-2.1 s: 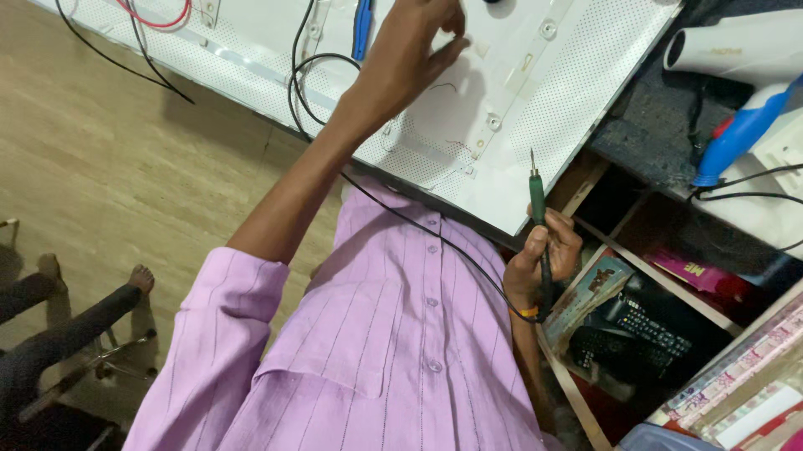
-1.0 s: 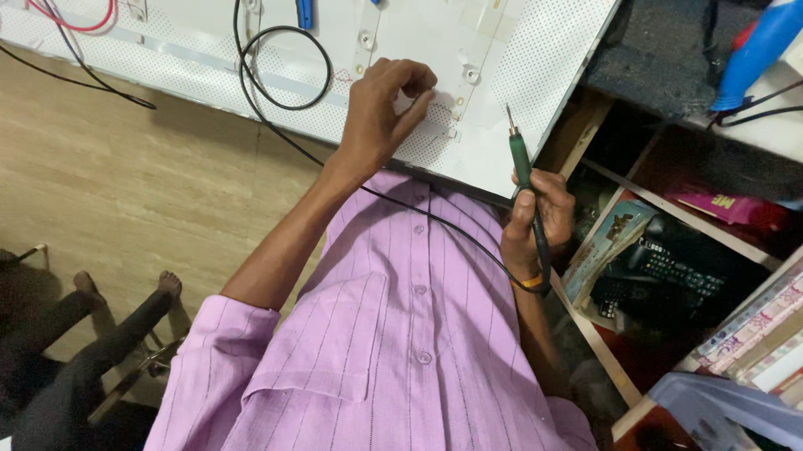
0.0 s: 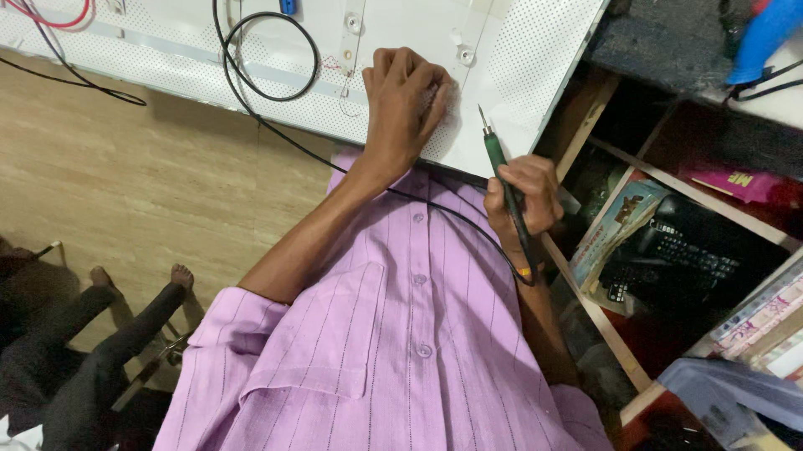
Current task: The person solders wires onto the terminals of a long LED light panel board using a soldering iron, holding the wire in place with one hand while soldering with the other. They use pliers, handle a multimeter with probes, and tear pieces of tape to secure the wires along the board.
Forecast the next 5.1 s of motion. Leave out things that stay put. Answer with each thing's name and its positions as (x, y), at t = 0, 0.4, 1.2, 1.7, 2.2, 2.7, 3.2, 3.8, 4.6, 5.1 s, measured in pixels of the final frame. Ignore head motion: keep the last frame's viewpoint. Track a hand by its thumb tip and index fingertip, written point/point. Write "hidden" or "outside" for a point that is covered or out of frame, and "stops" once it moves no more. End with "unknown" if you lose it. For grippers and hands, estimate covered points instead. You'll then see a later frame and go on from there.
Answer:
green and black soldering iron: (503, 178) (509, 177) (508, 175) (499, 165) (498, 164) (500, 164) (501, 164) (519, 166) (526, 165) (534, 165)
short thin wire: hidden hidden hidden hidden hidden hidden hidden (462, 98) (462, 96) (440, 91)
left hand: (447, 92)/(444, 81) (451, 96)/(450, 85) (448, 92)/(454, 81) (454, 97)/(461, 85) (455, 95)/(458, 87) (461, 90)/(458, 84) (461, 90)/(460, 82) (460, 96)/(461, 85) (459, 92)/(460, 80) (423, 89)/(417, 71)
right hand: (494, 177)/(507, 169) (500, 178)/(508, 171) (500, 175)/(511, 164) (487, 165)/(502, 154) (485, 165)/(500, 153) (489, 161)/(504, 150) (489, 161)/(504, 151) (506, 165)/(521, 153) (517, 168)/(533, 152) (524, 168)/(542, 152)

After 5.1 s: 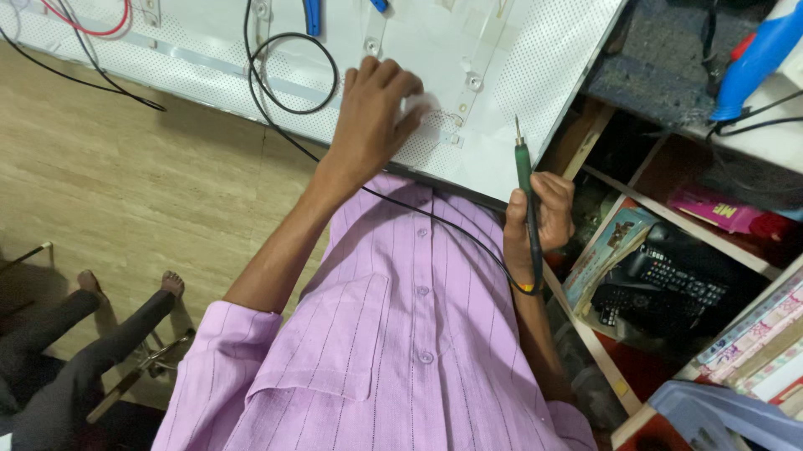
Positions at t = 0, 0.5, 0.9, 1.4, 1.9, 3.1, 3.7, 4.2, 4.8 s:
green and black soldering iron: (526, 188) (524, 182) (525, 180) (524, 132) outside outside outside stops
left hand: (425, 112)/(420, 95) (441, 132)/(445, 111) (448, 152)/(446, 141) (393, 162)/(384, 150) (187, 129)/(179, 121) outside outside (102, 128)/(109, 120) (266, 188)/(268, 180)
right hand: (517, 190)/(534, 176) (513, 186)/(531, 172) (513, 183)/(532, 171) (497, 134)/(520, 113) outside outside outside (270, 122)/(280, 107) outside

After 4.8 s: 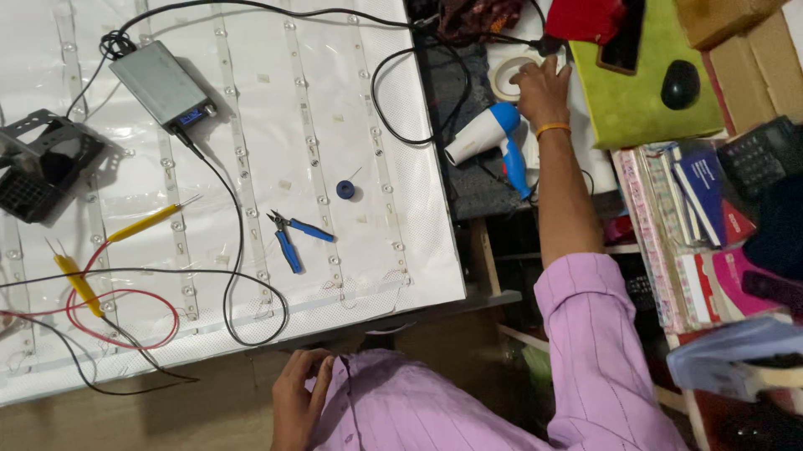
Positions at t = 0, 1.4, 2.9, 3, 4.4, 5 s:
narrow cream tape roll: (514, 76) (427, 210) (171, 394) (161, 394) outside outside
left hand: (330, 360)/(328, 355) (363, 286)/(359, 282) (137, 447)/(129, 431) outside outside outside
right hand: (516, 95)/(505, 73) (442, 248)/(439, 233) (178, 415)/(182, 396) (156, 405)/(159, 394) outside outside

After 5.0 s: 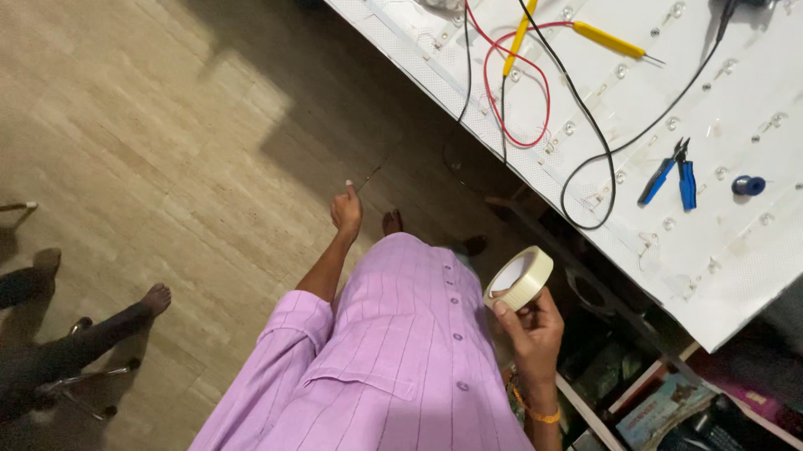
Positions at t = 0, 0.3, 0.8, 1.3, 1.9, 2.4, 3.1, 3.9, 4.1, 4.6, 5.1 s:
narrow cream tape roll: (518, 281) (520, 269) (476, 231) (447, 270) (488, 247) (474, 219) (454, 251) (445, 293) (427, 304) (437, 309) (392, 301)
left hand: (358, 169)/(362, 189) (273, 57)/(291, 72) (380, 128)/(386, 127) (422, 274)/(430, 266) (468, 238)/(466, 212) (445, 231)/(439, 212) (421, 262)/(426, 226) (433, 296)/(430, 267) (410, 295)/(400, 286) (405, 295)/(416, 281) (363, 293)/(368, 282)
right hand: (499, 304)/(507, 289) (500, 293)/(507, 278) (459, 261)/(465, 249) (459, 296)/(456, 272) (487, 280)/(493, 260) (448, 259)/(456, 238) (483, 251)/(473, 234) (478, 267)/(465, 275) (454, 283)/(445, 293) (460, 282)/(447, 292) (398, 255)/(394, 270)

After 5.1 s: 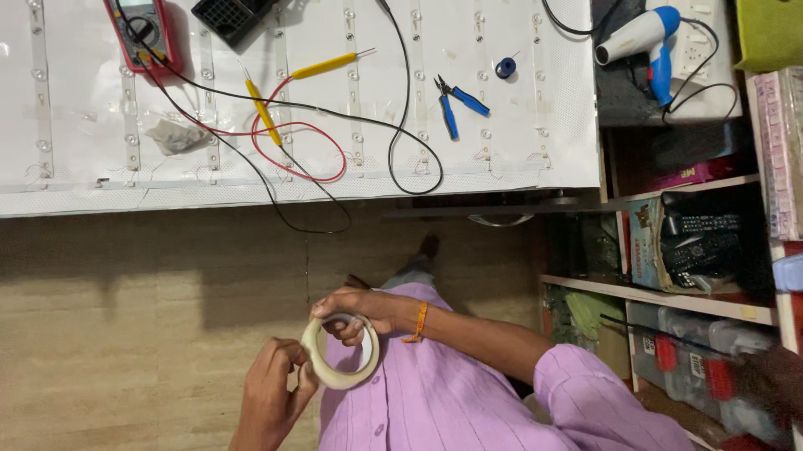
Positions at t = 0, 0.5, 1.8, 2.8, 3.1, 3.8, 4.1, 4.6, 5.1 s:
narrow cream tape roll: (341, 348) (352, 355) (457, 270) (221, 351) (110, 414) outside outside outside outside
left hand: (312, 364)/(302, 354) (321, 353)/(315, 330) (438, 261)/(427, 249) (184, 358)/(176, 361) (69, 427)/(44, 432) outside outside outside outside
right hand: (320, 311)/(328, 325) (447, 208)/(447, 206) (509, 203)/(502, 188) (236, 371)/(236, 360) (121, 431)/(136, 413) outside outside outside outside

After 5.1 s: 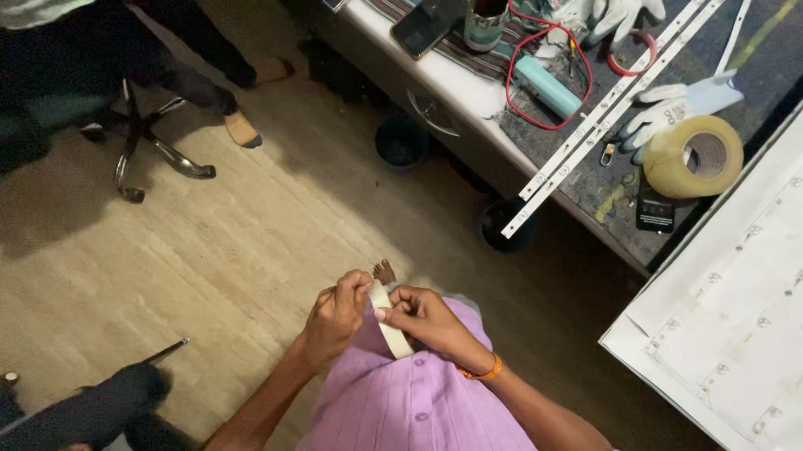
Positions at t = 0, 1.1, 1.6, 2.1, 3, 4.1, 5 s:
narrow cream tape roll: (393, 322) (487, 364) (543, 410) outside outside outside outside
left hand: (366, 285)/(361, 276) (484, 307)/(485, 296) (564, 358)/(570, 343) (619, 436)/(630, 429) outside outside outside
right hand: (380, 315)/(391, 318) (511, 329)/(511, 319) (577, 381)/(574, 380) outside/(630, 440) outside outside outside

